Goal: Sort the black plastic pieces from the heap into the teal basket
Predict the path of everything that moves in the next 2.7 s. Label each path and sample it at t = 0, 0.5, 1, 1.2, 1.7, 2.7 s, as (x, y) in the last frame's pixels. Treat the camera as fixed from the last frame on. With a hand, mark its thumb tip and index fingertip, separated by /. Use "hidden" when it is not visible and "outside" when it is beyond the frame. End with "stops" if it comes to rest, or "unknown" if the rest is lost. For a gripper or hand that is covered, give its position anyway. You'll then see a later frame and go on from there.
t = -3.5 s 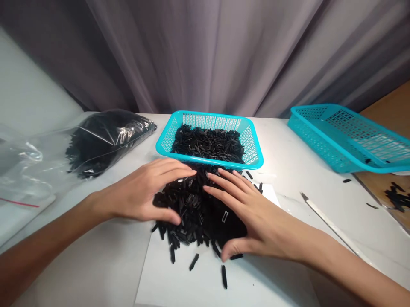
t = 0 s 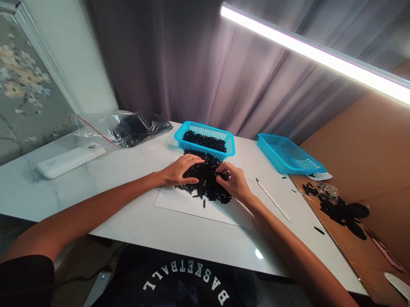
heap of black plastic pieces: (207, 180) (207, 180) (207, 180) (207, 180) (204, 177) (198, 178)
left hand: (199, 182)/(206, 163) (200, 182)/(206, 163) (198, 172)/(202, 167) (198, 170)/(201, 168) (201, 177)/(205, 160) (195, 162)/(197, 152)
right hand: (219, 175)/(218, 174) (252, 160)/(247, 161) unknown

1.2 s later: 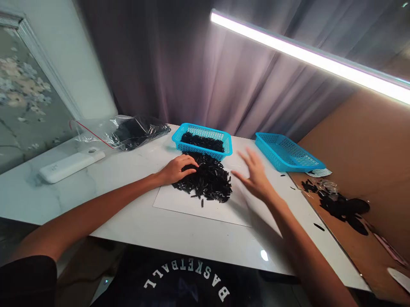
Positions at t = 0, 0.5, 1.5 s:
heap of black plastic pieces: (207, 179) (202, 176) (195, 178)
left hand: (196, 170)/(199, 168) (198, 177)/(202, 160) (192, 162)/(194, 152)
right hand: (233, 172)/(238, 151) (200, 186)/(202, 166) (190, 176)/(194, 165)

